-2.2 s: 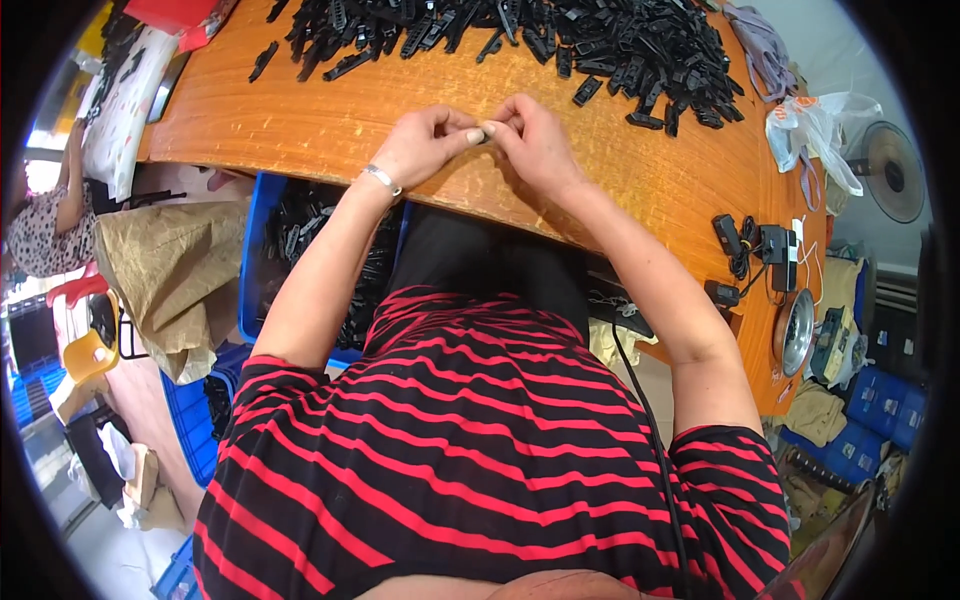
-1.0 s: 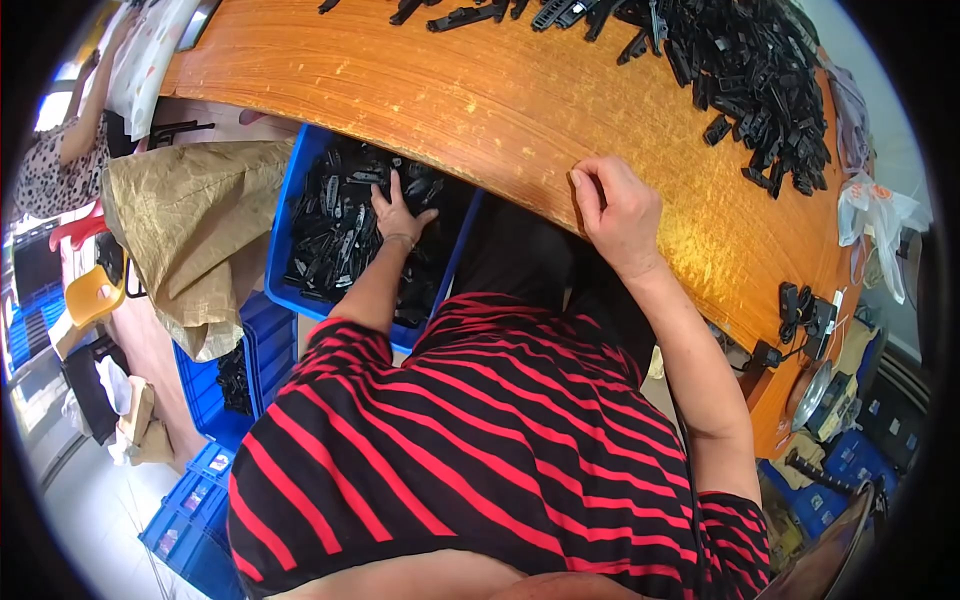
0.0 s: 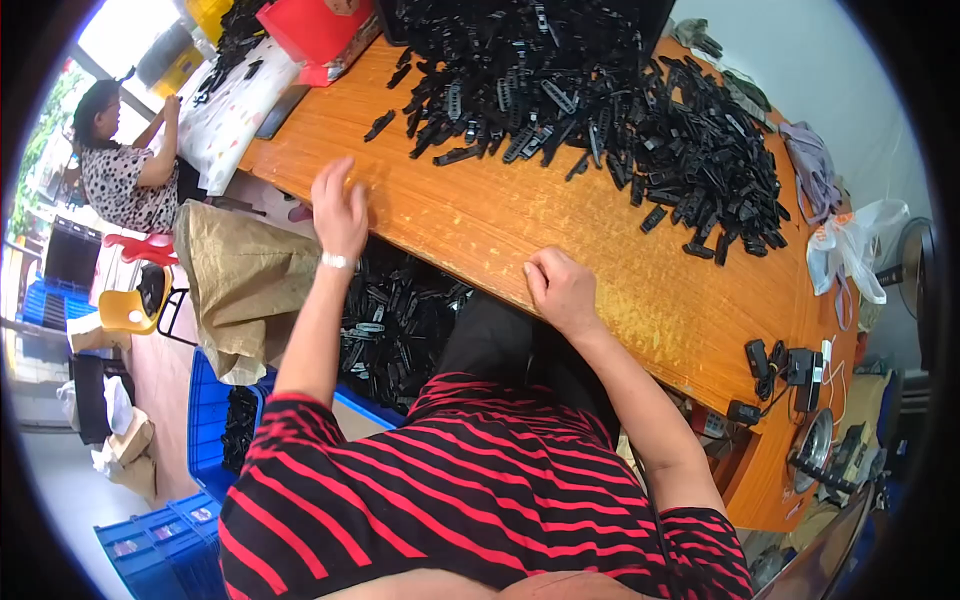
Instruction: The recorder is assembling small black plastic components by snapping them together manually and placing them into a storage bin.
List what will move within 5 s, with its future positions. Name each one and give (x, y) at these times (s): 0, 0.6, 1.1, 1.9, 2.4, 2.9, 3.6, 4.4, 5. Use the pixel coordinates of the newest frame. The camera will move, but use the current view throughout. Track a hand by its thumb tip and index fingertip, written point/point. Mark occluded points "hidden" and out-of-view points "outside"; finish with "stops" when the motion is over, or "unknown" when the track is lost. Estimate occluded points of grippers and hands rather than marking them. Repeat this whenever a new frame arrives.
black plastic clip base: hidden (652, 218) (652, 218) (554, 240) (552, 242) (530, 245) (530, 245) (528, 248) hidden
black slotted plastic strip: hidden hidden hidden hidden (507, 209) (506, 205) (534, 230) (529, 240) hidden
left hand: (355, 185)/(348, 159) (462, 138)/(441, 114) (457, 139)/(439, 117) (502, 183)/(481, 146) (480, 209)/(480, 190) (495, 212)/(489, 204) (521, 220)/(521, 209) (520, 229)/(507, 230) (413, 257)/(406, 248)
right hand: (531, 264)/(537, 265) (534, 264)/(538, 263) (683, 223)/(705, 210) (573, 209)/(580, 190) (565, 243)/(566, 236) (544, 233)/(548, 228) (548, 230)/(547, 230) (537, 242)/(559, 254) (587, 242)/(606, 235)

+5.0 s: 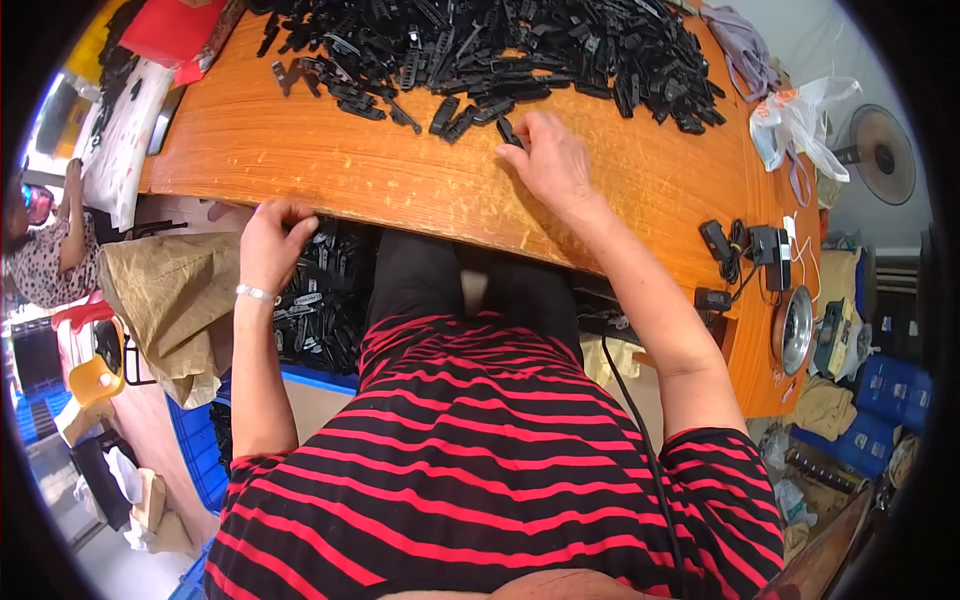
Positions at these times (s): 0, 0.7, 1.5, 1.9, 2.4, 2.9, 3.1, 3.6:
black plastic clip base: (509, 133) (446, 177) (455, 180) (456, 182) hidden hidden hidden hidden
black slotted plastic strip: (402, 115) (412, 135) (454, 169) (455, 172) hidden hidden hidden hidden
black plastic clip base: (444, 115) (444, 115) (444, 115) (444, 115) (444, 115) (422, 174) stops
black slotted plastic strip: hidden hidden (361, 110) (361, 110) (361, 110) (368, 120) (379, 122) (420, 162)
left hand: (317, 217)/(308, 210) (404, 143)/(401, 129) (439, 159)/(430, 160) (443, 168)/(429, 166) (325, 212)/(317, 209) (360, 125)/(362, 106) (373, 134)/(372, 122) (406, 156)/(404, 151)
right hand: (497, 151)/(516, 140) (452, 150)/(459, 141) (464, 165)/(479, 170) (465, 173)/(483, 177) (461, 153)/(468, 144) (444, 171)/(445, 158) (431, 161)/(438, 143) (430, 153)/(440, 156)

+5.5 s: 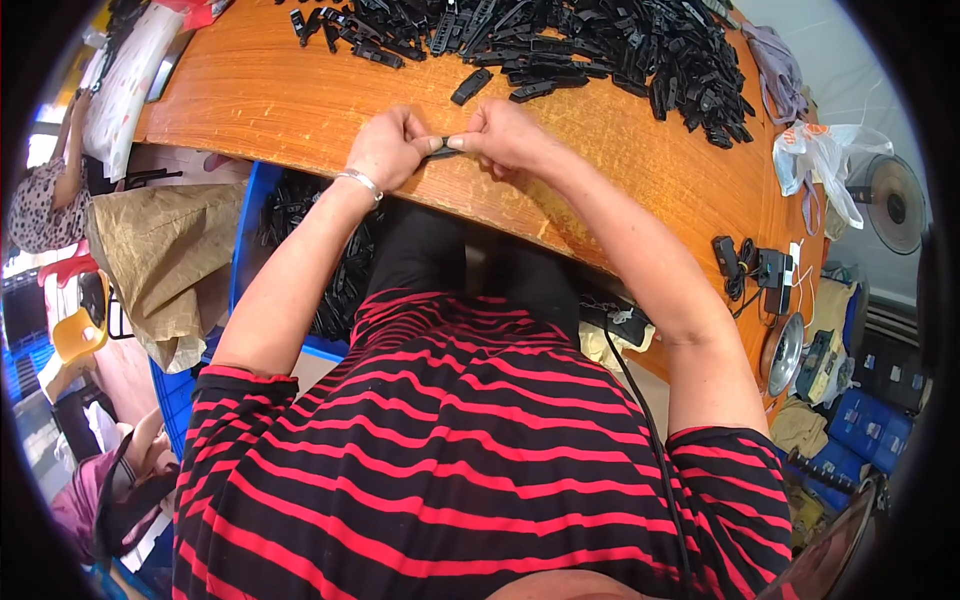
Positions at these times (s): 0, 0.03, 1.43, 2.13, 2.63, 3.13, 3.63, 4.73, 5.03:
black plastic clip base: (471, 85) (471, 85) (471, 85) (442, 131) (432, 136) hidden hidden hidden hidden
black slotted plastic strip: (444, 142) (443, 138) (428, 93) (442, 119) (431, 128) hidden hidden hidden hidden
black plastic clip base: hidden hidden hidden hidden (526, 89) (517, 93) (434, 120) stops
black slotted plastic strip: hidden hidden hidden hidden hidden hidden (390, 68) (360, 78) (360, 78)
left hand: (433, 144)/(413, 141) (433, 144)/(413, 140) (422, 103)/(426, 87) (428, 106)/(419, 111) (419, 124)/(405, 125) (344, 87)/(348, 66) (381, 78)/(396, 52) (437, 133)/(463, 92) (429, 108)/(431, 75)
right hand: (448, 139)/(475, 141) (448, 139)/(475, 141) (457, 92)/(455, 96) (454, 120)/(470, 127) (453, 128)/(480, 135) (524, 107)/(527, 92) (443, 132)/(453, 126) (435, 125)/(443, 136) (458, 109)/(468, 113)

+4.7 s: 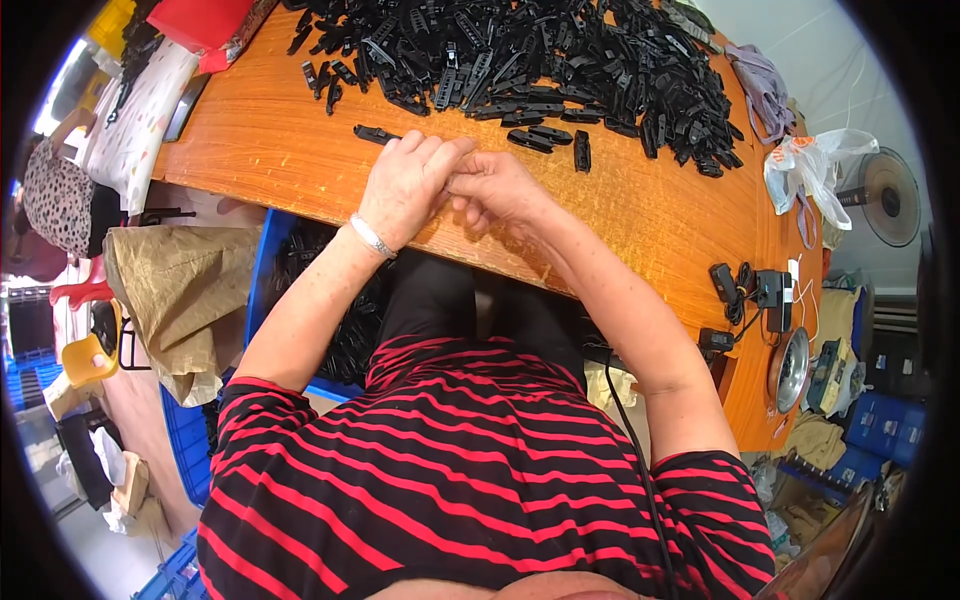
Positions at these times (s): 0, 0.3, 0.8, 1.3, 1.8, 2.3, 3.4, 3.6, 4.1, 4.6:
black plastic clip base: (445, 173) (446, 173) (445, 175) (445, 174) (381, 229) hidden hidden hidden hidden hidden
black slotted plastic strip: hidden (445, 146) (445, 163) (445, 164) (382, 223) hidden hidden hidden hidden hidden
black slotted plastic strip: (375, 135) (375, 135) (375, 135) (375, 135) (375, 135) (383, 140) (463, 172) (459, 173) (460, 170) hidden
black plastic clip base: hidden hidden hidden hidden (526, 137) (472, 168) (457, 179) (457, 182) (462, 178) hidden
left hand: (445, 184)/(468, 146) (437, 161)/(438, 129) (433, 152)/(422, 156) (434, 155)/(414, 162) (362, 210)/(345, 215) (370, 140)/(377, 122) (449, 154)/(437, 156) (447, 153)/(434, 155) (448, 155)/(437, 148) (326, 182)/(318, 181)
right hand: (442, 177)/(450, 187) (464, 161)/(473, 164) (462, 160)/(473, 169) (456, 161)/(477, 171) (475, 177)/(497, 181) (484, 164)/(491, 161) (475, 169)/(484, 175) (472, 172)/(484, 179) (468, 177)/(489, 182) (543, 142)/(548, 129)

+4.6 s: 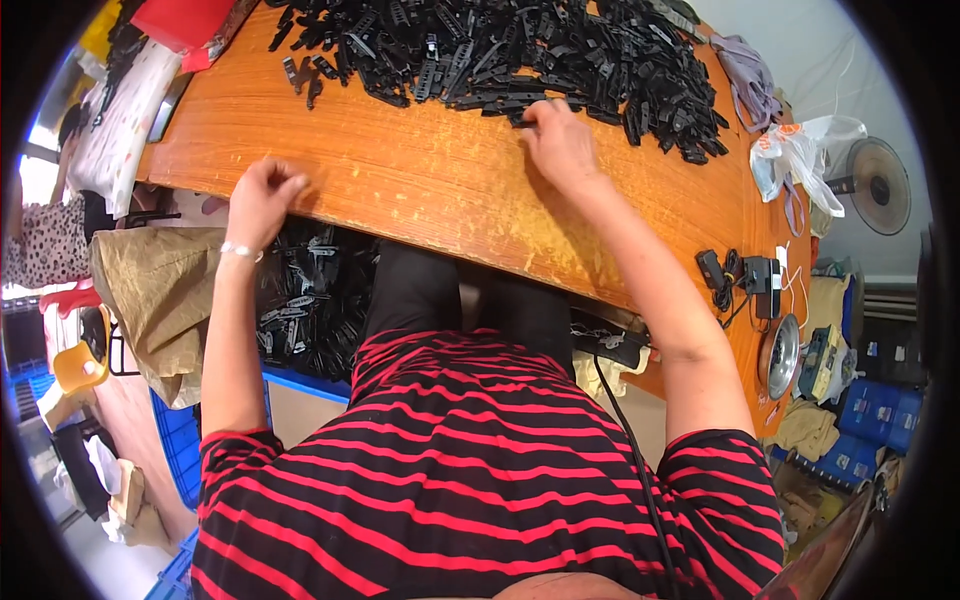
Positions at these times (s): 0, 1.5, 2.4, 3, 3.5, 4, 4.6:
black plastic clip base: (523, 118) (442, 153) (441, 159) hidden hidden hidden hidden
black slotted plastic strip: (389, 94) (442, 140) (441, 148) hidden hidden hidden hidden
black plastic clip base: hidden hidden hidden (466, 106) (425, 154) (441, 152) (438, 155)
black slotted plastic strip: hidden (363, 94) (363, 94) (363, 94) (370, 111) (434, 124) (438, 144)
left hand: (307, 179)/(299, 177) (429, 132)/(424, 133) (428, 143)/(405, 142) (327, 136)/(322, 127) (357, 107)/(362, 96) (416, 122)/(417, 111) (425, 135)/(414, 139)
right hand: (525, 132)/(530, 120) (454, 136)/(468, 141) (449, 149)/(477, 157) (481, 107)/(479, 100) (431, 157)/(438, 146) (459, 117)/(460, 127) (452, 138)/(466, 147)

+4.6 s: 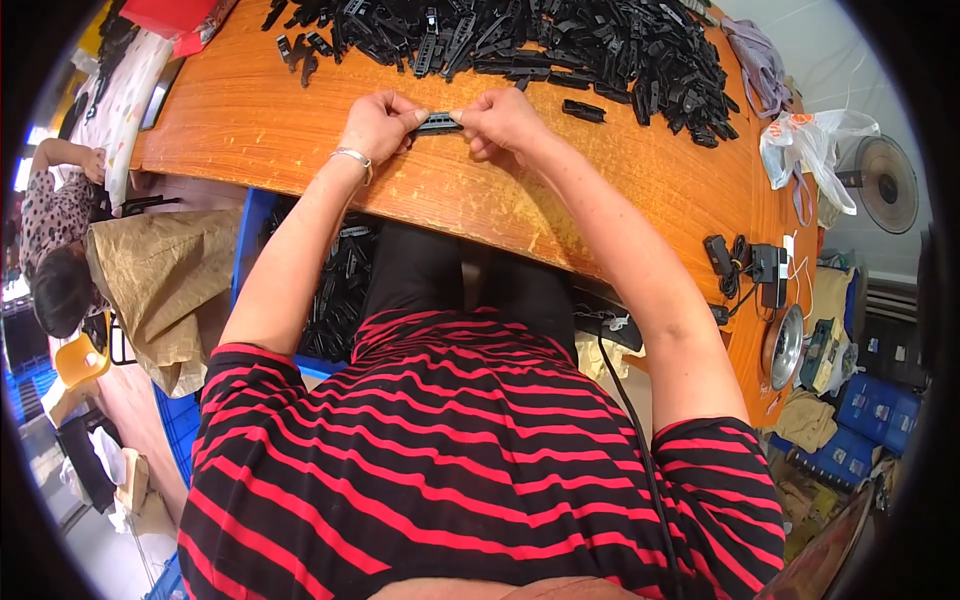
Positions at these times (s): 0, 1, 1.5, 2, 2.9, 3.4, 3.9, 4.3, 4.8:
black plastic clip base: hidden hidden (460, 126) (445, 132) (442, 136) (443, 134) hidden hidden hidden
black slotted plastic strip: hidden hidden (421, 57) (442, 94) (442, 126) (444, 123) hidden hidden hidden
black plastic clip base: (583, 111) (583, 111) (583, 111) (583, 111) (583, 111) (583, 111) (583, 110) (494, 124) (477, 132)
black slotted plastic strip: hidden hidden hidden (437, 75) (437, 75) (437, 75) (437, 75) (425, 72) (419, 92)
left hand: (424, 111)/(413, 115) (339, 128)/(328, 124) (424, 69)/(407, 57) (418, 103)/(409, 104) (429, 117)/(416, 119) (427, 117)/(407, 121) (277, 195)/(271, 196) (428, 79)/(422, 60) (425, 94)/(425, 85)
right hand: (453, 113)/(468, 123) (495, 112)/(491, 103) (467, 124)/(477, 120) (457, 90)/(461, 73) (459, 121)/(470, 130) (457, 124)/(465, 137) (586, 115)/(595, 103) (508, 133)/(517, 117) (372, 201)/(364, 177)

